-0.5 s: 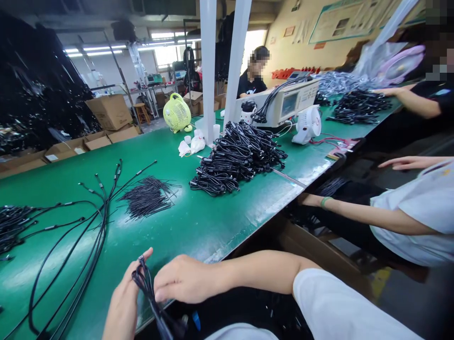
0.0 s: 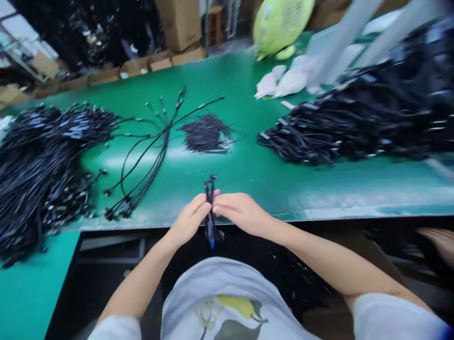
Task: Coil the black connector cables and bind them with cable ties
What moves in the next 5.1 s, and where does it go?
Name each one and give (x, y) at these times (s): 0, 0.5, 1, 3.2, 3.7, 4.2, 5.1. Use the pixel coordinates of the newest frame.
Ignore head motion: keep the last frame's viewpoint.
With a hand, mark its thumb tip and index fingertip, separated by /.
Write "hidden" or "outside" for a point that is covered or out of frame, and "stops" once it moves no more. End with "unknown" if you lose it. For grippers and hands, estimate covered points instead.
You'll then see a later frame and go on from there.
black connector cable: (211, 212) (208, 199) (204, 197) (350, 113) hidden hidden hidden
black connector cable: (164, 151) (164, 151) (164, 151) (164, 151) (164, 151) (164, 151) (168, 194)
left hand: (209, 205)/(219, 203) (208, 202)/(209, 200) (201, 198)/(199, 187) unknown
right hand: (212, 208)/(219, 218) (216, 202)/(215, 196) (219, 200)/(203, 191) (326, 119)/(335, 110) unknown

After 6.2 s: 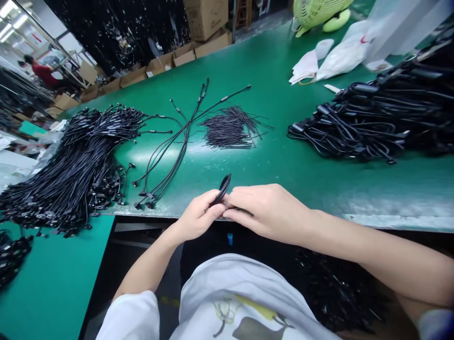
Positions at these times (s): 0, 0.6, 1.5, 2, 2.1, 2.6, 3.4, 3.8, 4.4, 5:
black connector cable: (222, 193) (219, 187) (203, 188) (203, 186) (204, 185) (219, 203) (224, 207) (227, 207) (230, 202) (230, 199)
left hand: (225, 204)/(232, 206) (202, 186)/(214, 202) (183, 183)/(191, 189) (191, 184)/(201, 183) (191, 183)/(203, 186) (218, 204)/(227, 209) (229, 224)/(244, 226) (217, 225)/(242, 223) (239, 213)/(241, 217) (241, 209)/(239, 222)
right hand: (228, 208)/(231, 211) (225, 170)/(227, 183) (208, 208)/(208, 201) (207, 200)/(210, 199) (207, 199)/(210, 199) (210, 187)/(207, 199) (211, 189)/(214, 207) (215, 177)/(217, 199) (216, 178)/(220, 197) (212, 178)/(215, 189)

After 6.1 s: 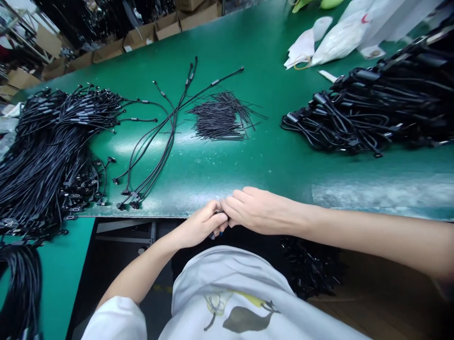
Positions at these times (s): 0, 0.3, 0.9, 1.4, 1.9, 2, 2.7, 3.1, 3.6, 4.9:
black connector cable: (220, 214) (227, 212) (229, 206) (210, 179) (198, 180) (200, 183) (210, 192) (215, 185) (222, 206) (213, 203)
thin black twist tie: hidden hidden hidden hidden (256, 127) (253, 127) (260, 157) (212, 189) hidden (213, 204)
left hand: (229, 212)/(226, 217) (230, 217)/(228, 223) (233, 209)/(233, 216) (212, 182)/(215, 194) (201, 178)/(204, 186) (202, 181)/(204, 191) (212, 189)/(216, 199) (214, 188)/(223, 183) (222, 211)/(217, 215) (212, 199)/(222, 191)
right hand: (230, 210)/(236, 213) (236, 206)/(245, 212) (238, 204)/(247, 209) (244, 139)/(239, 138) (261, 132)/(264, 127) (261, 134)/(264, 133) (262, 156)/(261, 158) (224, 198)/(223, 201) (221, 217)/(216, 207) (214, 203)/(226, 215)

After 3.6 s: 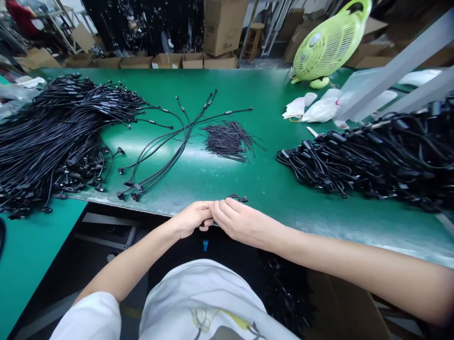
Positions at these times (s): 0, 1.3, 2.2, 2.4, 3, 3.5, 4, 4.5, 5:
black connector cable: (224, 210) (217, 205) (222, 204) (220, 211) (223, 200) (223, 209) (223, 205) (225, 208) (224, 200)
left hand: (224, 213)/(217, 217) (218, 201)/(227, 196) (224, 215)/(225, 231) (220, 206)/(225, 202) (228, 200)/(230, 198) (224, 195)/(233, 210) (221, 191)/(232, 204) (226, 197)/(230, 215) (228, 210)/(230, 202)
right hand: (222, 219)/(218, 210) (218, 205)/(225, 219) (228, 209)/(228, 221) (225, 209)/(225, 219) (229, 191)/(236, 193) (239, 194)/(225, 190) (240, 190)/(228, 186) (235, 196)/(221, 190) (237, 194)/(227, 185)

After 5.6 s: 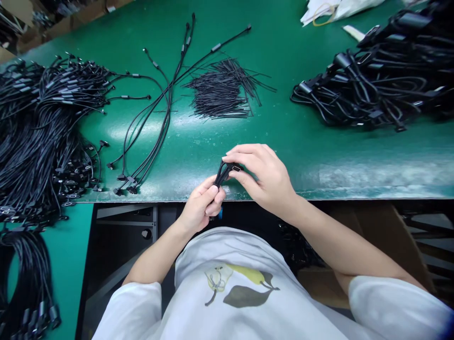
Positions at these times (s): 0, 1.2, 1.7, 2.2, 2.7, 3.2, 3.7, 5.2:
black connector cable: (219, 183) (258, 159) hidden hidden hidden hidden hidden hidden
black connector cable: (163, 124) (163, 124) (163, 124) (163, 124) (160, 130) (173, 154) (174, 151) (200, 169)
left hand: (221, 185)/(228, 176) (232, 180)/(240, 178) (194, 170)/(199, 166) (137, 153)/(132, 147) (126, 157)/(129, 155) (132, 164)/(144, 157) (131, 160)/(149, 158) (182, 172)/(194, 171)
right hand: (233, 170)/(220, 161) (260, 145)/(246, 154) unknown

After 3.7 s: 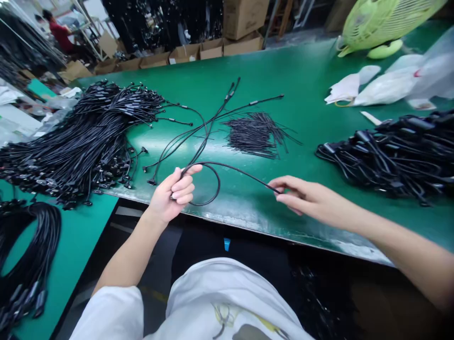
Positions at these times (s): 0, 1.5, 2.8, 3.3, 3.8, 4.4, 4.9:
black connector cable: (211, 170) (234, 191) (245, 210) (252, 212) (243, 210) (244, 204) (228, 188)
left hand: (184, 167)/(199, 169) (226, 188)/(233, 191) (257, 224)/(247, 225) (255, 208)/(260, 224) (248, 208)/(244, 221) (244, 196)/(242, 210) (230, 180)/(235, 190)
right hand: (277, 192)/(269, 186) (264, 221)/(272, 233) (263, 178)/(250, 189) (275, 155)/(254, 180) (254, 209)/(254, 214) (272, 155)/(274, 163) (297, 134)/(303, 136)

